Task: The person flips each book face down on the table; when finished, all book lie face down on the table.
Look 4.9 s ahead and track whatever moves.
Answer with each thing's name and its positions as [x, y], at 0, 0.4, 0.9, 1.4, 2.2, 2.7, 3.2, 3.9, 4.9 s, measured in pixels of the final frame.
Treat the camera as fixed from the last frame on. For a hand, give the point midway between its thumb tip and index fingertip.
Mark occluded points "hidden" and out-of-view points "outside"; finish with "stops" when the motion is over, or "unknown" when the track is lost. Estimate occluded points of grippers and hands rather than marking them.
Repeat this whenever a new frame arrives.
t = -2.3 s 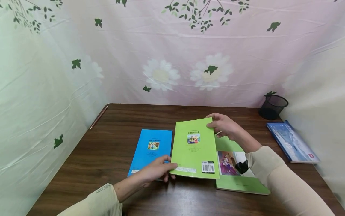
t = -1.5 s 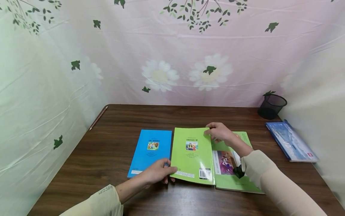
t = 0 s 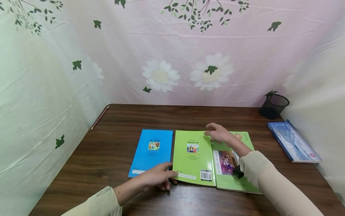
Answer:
left hand: [179, 171] [179, 171] [178, 173] [177, 173] [190, 194] [190, 194] unknown

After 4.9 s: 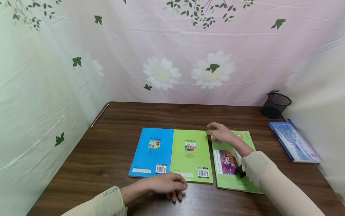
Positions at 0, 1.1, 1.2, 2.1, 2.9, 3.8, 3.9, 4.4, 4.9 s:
left hand: [189, 191] [213, 179] [214, 179] [221, 182] [221, 182] [218, 184] [218, 184] [219, 180] [222, 175]
right hand: [210, 129] [244, 132] [245, 132] [248, 134] stops

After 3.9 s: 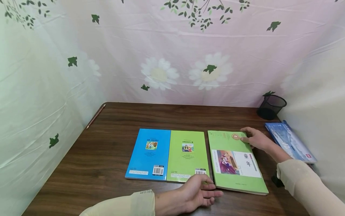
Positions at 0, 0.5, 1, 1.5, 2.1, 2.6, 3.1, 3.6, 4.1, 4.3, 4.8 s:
larger thick light green book: [236, 161] [236, 160] [235, 158] [234, 158] [234, 157] [233, 157] [231, 155] [229, 154] [228, 153] [227, 153] [225, 151]
left hand: [216, 185] [217, 181] [219, 176] [219, 172] [220, 172] [220, 170] [220, 168] [218, 166] [217, 164] [216, 163] [218, 161]
right hand: [244, 135] [245, 135] [245, 135] [245, 135] [247, 136] [246, 135] [244, 136] [241, 133] [222, 119] [221, 115] [222, 111]

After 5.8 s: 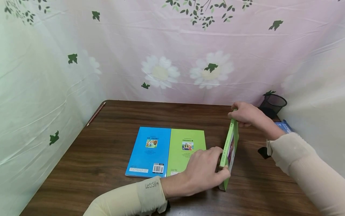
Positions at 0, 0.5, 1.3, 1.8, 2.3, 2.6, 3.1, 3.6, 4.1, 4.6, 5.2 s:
larger thick light green book: [230, 150] [232, 149] [238, 151] [241, 150] [241, 147] [242, 145] [244, 144] [245, 146] [245, 150] [244, 153] [241, 155]
left hand: [228, 164] [236, 165] [230, 163] [226, 161] [224, 159] [224, 159] [226, 162] [223, 164] [224, 168] [225, 169] [224, 172]
right hand: [234, 112] [237, 112] [243, 113] [250, 113] [254, 110] [256, 108] [262, 107] [262, 113] [256, 118] [252, 122] [249, 126]

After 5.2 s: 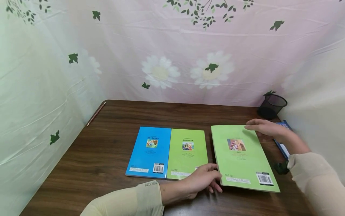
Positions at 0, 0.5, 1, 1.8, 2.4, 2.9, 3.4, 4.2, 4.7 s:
larger thick light green book: [241, 155] [237, 158] [234, 160] [234, 160] [234, 161] [234, 161] [233, 160] stops
left hand: [224, 172] [222, 175] [220, 177] [224, 180] [229, 183] [231, 201] [232, 207] [229, 205] [229, 205]
right hand: [249, 127] [245, 131] [243, 133] [243, 134] [248, 136] [247, 136] [246, 136] stops

